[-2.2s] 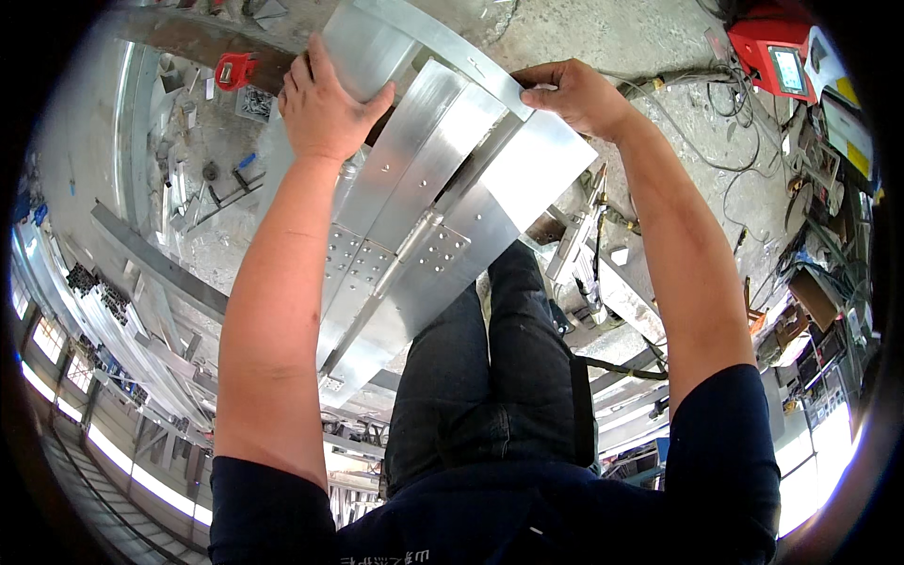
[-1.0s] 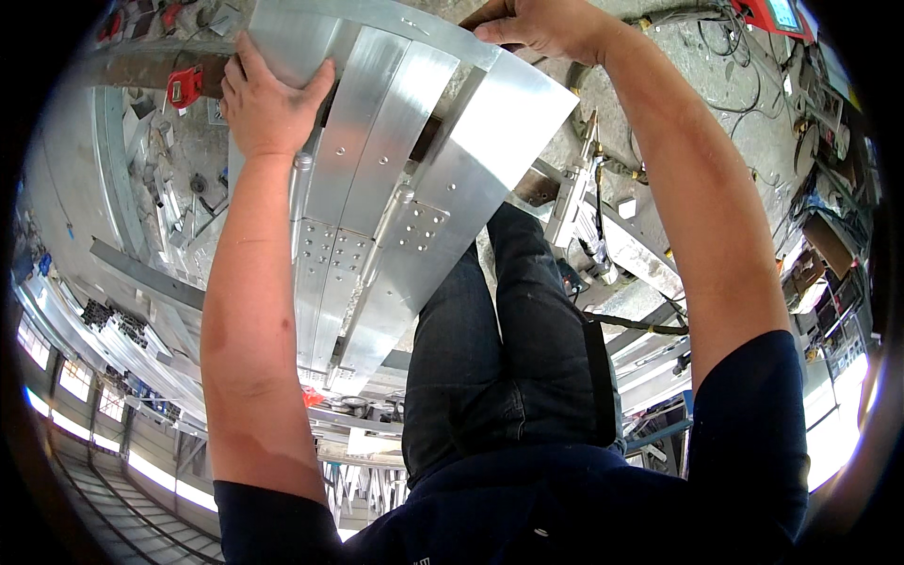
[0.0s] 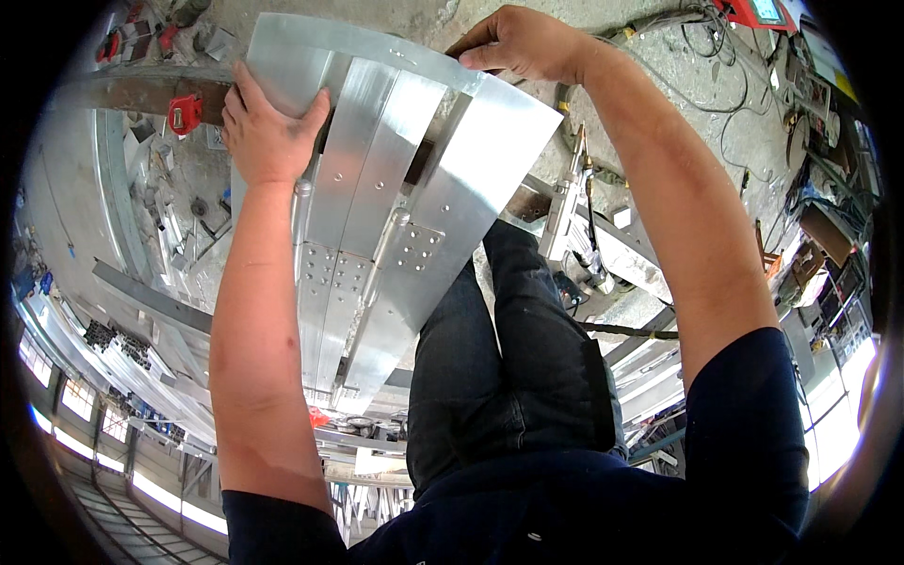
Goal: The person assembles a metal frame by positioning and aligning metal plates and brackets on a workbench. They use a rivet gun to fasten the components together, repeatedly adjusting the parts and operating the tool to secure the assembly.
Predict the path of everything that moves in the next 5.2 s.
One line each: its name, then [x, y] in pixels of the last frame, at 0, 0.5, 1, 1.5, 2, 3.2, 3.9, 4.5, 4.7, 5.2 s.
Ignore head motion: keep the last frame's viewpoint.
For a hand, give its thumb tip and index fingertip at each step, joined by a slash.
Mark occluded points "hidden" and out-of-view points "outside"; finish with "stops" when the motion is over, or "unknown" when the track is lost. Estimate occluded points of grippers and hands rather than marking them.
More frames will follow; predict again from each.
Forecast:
metal try square: [410, 55] [406, 55] [403, 54] [503, 75] [459, 124] [432, 151] [432, 151] [488, 81] [345, 261] [297, 416]
small rectangular metal plate: hidden hidden hidden hidden [302, 321] [305, 325] [321, 347] [328, 355] stops
left hand: [326, 92]/[240, 62] [327, 93]/[244, 62] [328, 96]/[245, 62] [325, 92]/[245, 64] [301, 314]/[292, 320] [313, 368]/[292, 373] [354, 356]/[318, 352] [359, 368]/[329, 361] [363, 374]/[344, 356] [308, 405]/[315, 398]
right hand: [467, 64]/[459, 55] [466, 66]/[458, 58] [469, 70]/[461, 55] [545, 154]/[543, 139] [527, 171]/[527, 134] [307, 325]/[282, 320] [321, 332]/[297, 321] [486, 132]/[514, 111] [379, 293]/[390, 264] [307, 341]/[275, 327]

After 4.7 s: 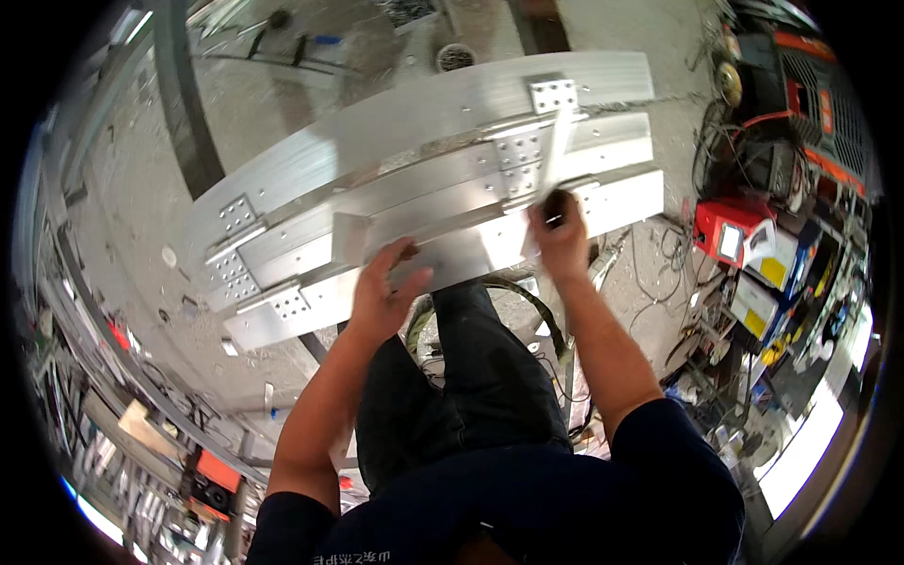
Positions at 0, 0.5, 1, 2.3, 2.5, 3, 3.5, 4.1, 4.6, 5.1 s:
metal try square: [555, 169] [200, 282] [175, 247] [187, 268] [185, 270] [190, 264] [188, 270] [189, 266] [193, 260] [194, 249]
long aluminum plank: [388, 131] [388, 131] [388, 131] [388, 131] [388, 131] [388, 131] [388, 131] [388, 131] [388, 131] [374, 156]
perforated steel hinge: [544, 119] [544, 119] [539, 123] [560, 145] [557, 144] [557, 144] [542, 135] stops
left hand: [421, 273]/[407, 241] [218, 282]/[230, 282] [196, 245]/[198, 252] [183, 253]/[187, 257] [182, 256]/[185, 260] [183, 257]/[188, 264] [185, 255]/[187, 263] [184, 252]/[186, 264] [188, 248]/[190, 256] [198, 244]/[198, 249]
right hand: [527, 212]/[545, 202] [359, 197]/[359, 149] [487, 162]/[515, 139] [598, 158]/[608, 133] [658, 146]/[677, 147] [531, 187]/[554, 150] [516, 190]/[539, 165] [465, 159]/[481, 113] [499, 92]/[500, 105] [564, 58]/[569, 45]

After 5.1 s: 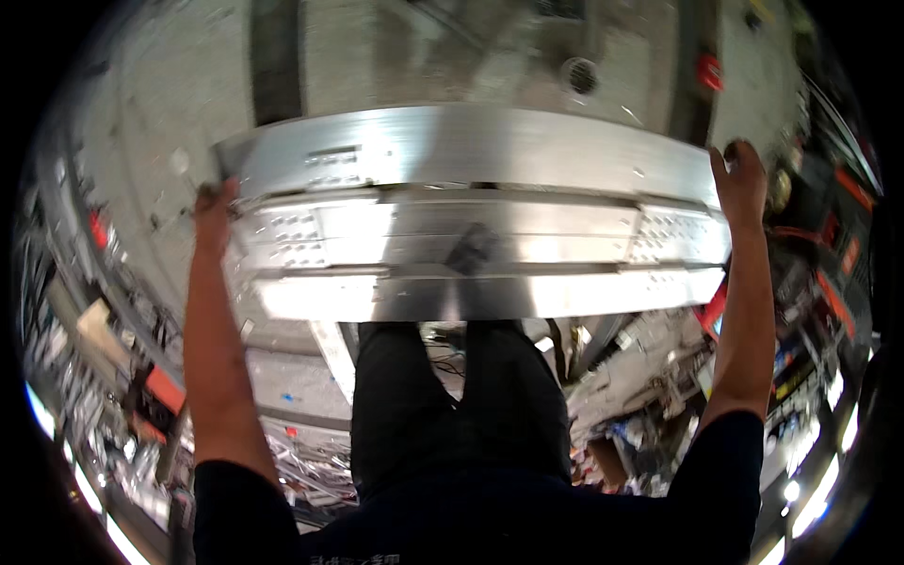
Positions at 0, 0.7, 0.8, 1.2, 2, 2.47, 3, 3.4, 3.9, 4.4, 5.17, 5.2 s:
metal try square: [226, 191] [228, 176] [230, 174] [230, 169] [221, 181] [220, 182] [222, 183] [223, 182] [224, 181] [227, 175] [216, 192] [224, 196]
long aluminum plank: [480, 145] [417, 131] [422, 131] [447, 129] [435, 134] [432, 136] [433, 134] [430, 132] [431, 133] [468, 137] [494, 143] [492, 144]
perforated steel hinge: [675, 216] [675, 216] [675, 216] [675, 216] [675, 216] [675, 216] [675, 216] [675, 216] [675, 216] [675, 216] [655, 204] [655, 204]
perforated steel hinge: [319, 189] [310, 200] [318, 208] [316, 209] [331, 204] [331, 205] [328, 204] [326, 203] [314, 206] [318, 199] stops
left hand: [228, 183]/[225, 187] [244, 178]/[239, 183] [244, 177]/[239, 183] [245, 175]/[240, 180] [240, 175]/[237, 185] [237, 177]/[234, 189] [240, 176]/[235, 185] [240, 176]/[236, 185] [239, 175]/[235, 184] [239, 176]/[235, 184] [220, 185]/[215, 182] [225, 181]/[220, 178]
right hand: [713, 152]/[718, 141] [362, 209]/[355, 188] [363, 237]/[355, 217] [295, 157]/[318, 165] [342, 267]/[334, 214] [417, 255]/[436, 232] [368, 297]/[339, 246] [368, 245]/[347, 212] [363, 234]/[339, 216] [464, 163]/[471, 142] [671, 227]/[669, 190] [672, 228]/[670, 192]

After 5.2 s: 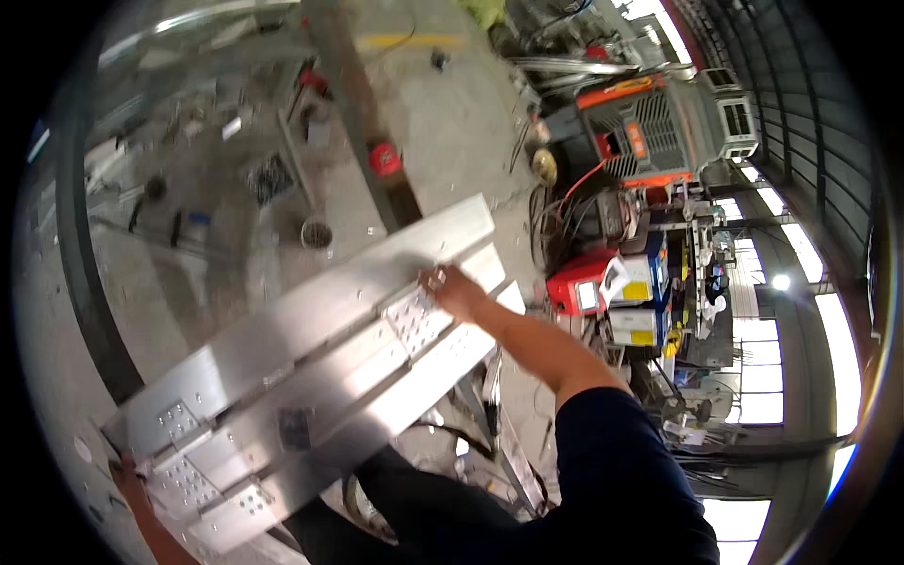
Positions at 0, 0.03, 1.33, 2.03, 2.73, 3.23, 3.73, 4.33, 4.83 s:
metal try square: [120, 458] [127, 460] [114, 467] [121, 467] [119, 471] [117, 478] [124, 488] [127, 462] [119, 455]
long aluminum plank: [290, 328] [289, 329] [274, 332] [280, 322] [279, 322] [279, 327] [275, 335] [228, 362] [230, 344]
left hand: [119, 450]/[115, 449] [121, 446]/[116, 444] [115, 451]/[113, 451] [115, 454]/[116, 461] [110, 457]/[110, 458] [108, 459]/[107, 461] [115, 467]/[116, 467] [125, 445]/[127, 454] [109, 450]/[118, 446]
right hand: [442, 298]/[419, 275] [444, 298]/[422, 275] [452, 261]/[458, 246] [461, 233]/[482, 227] [486, 216]/[488, 212] [486, 217]/[489, 217] [483, 217]/[488, 216] [325, 280]/[319, 236] [233, 347]/[227, 314]

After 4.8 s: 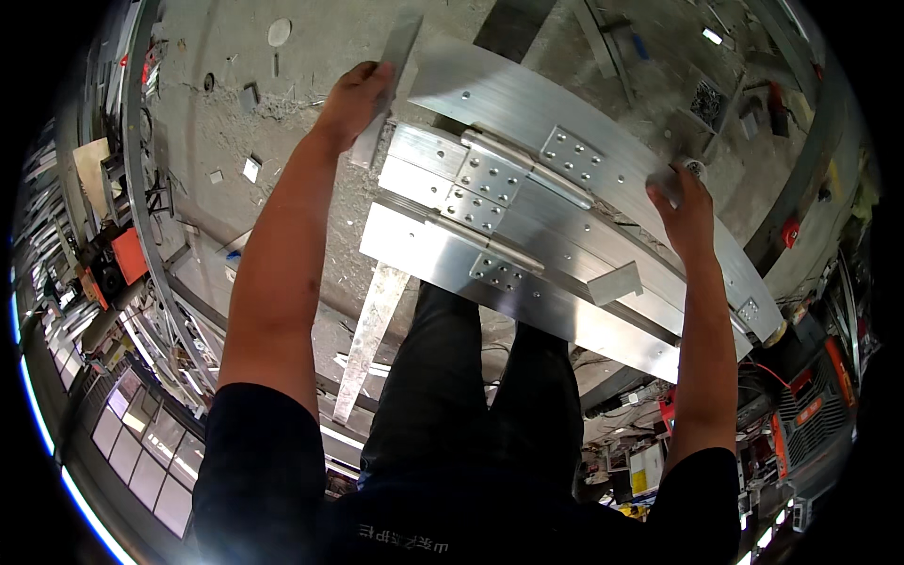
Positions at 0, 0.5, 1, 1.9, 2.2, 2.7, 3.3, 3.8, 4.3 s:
metal try square: [390, 78] [410, 80] [407, 81] [416, 59] [417, 58] [412, 62] [378, 86] [408, 214] [440, 240]
long aluminum plank: [633, 172] [651, 175] [653, 179] [650, 182] [657, 186] [648, 193] stops
left hand: [390, 62]/[397, 72] [417, 72]/[420, 85] [417, 69]/[421, 83] [425, 54]/[427, 65] [439, 68]/[427, 64] [433, 67]/[424, 64] [406, 88]/[385, 90] [423, 232]/[388, 198] [539, 188]/[589, 121]
right hand: [652, 188]/[672, 167] [661, 196]/[678, 165] [662, 198]/[673, 167] [660, 198]/[669, 167] [660, 192]/[678, 159] [585, 211]/[591, 216] [575, 226]/[593, 218] [577, 219]/[600, 191] [562, 207]/[594, 175]

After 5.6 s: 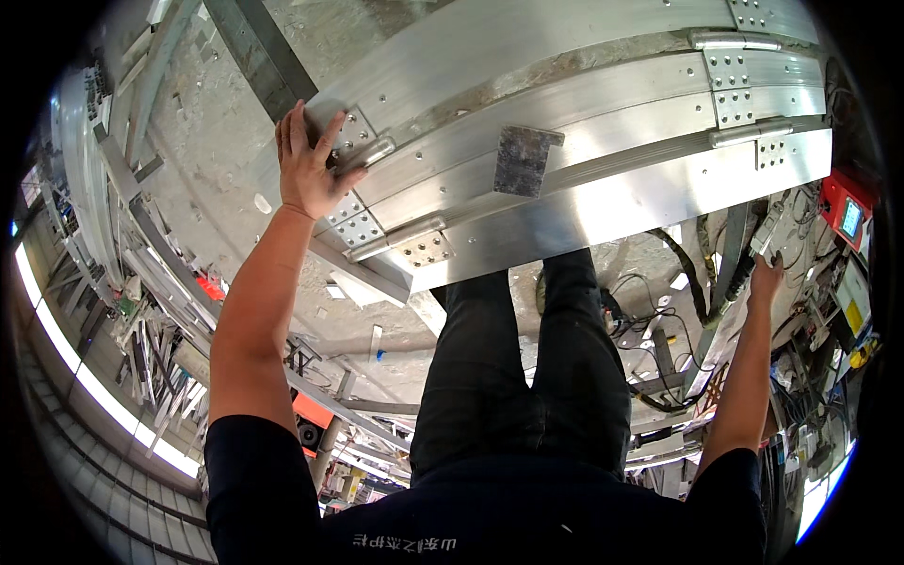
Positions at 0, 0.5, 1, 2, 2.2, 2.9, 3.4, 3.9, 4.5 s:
handheld welding gun with cable: [768, 233] [756, 212] [756, 232] [485, 131] [483, 129] [496, 125] [496, 130] [495, 137] [657, 211]
left hand: [365, 168]/[343, 115] [335, 179]/[315, 124] [355, 166]/[342, 116] [371, 167]/[349, 119] [373, 169]/[351, 119] [371, 162]/[349, 128] [370, 165]/[350, 118] [370, 162]/[350, 114] [368, 169]/[349, 120]
right hand: [757, 247]/[772, 242] [736, 224]/[761, 229] [748, 245]/[771, 237] [468, 159]/[481, 164] [465, 156]/[481, 162] [472, 157]/[490, 150] [472, 164]/[490, 142] [482, 166]/[489, 152] [648, 287]/[637, 218]

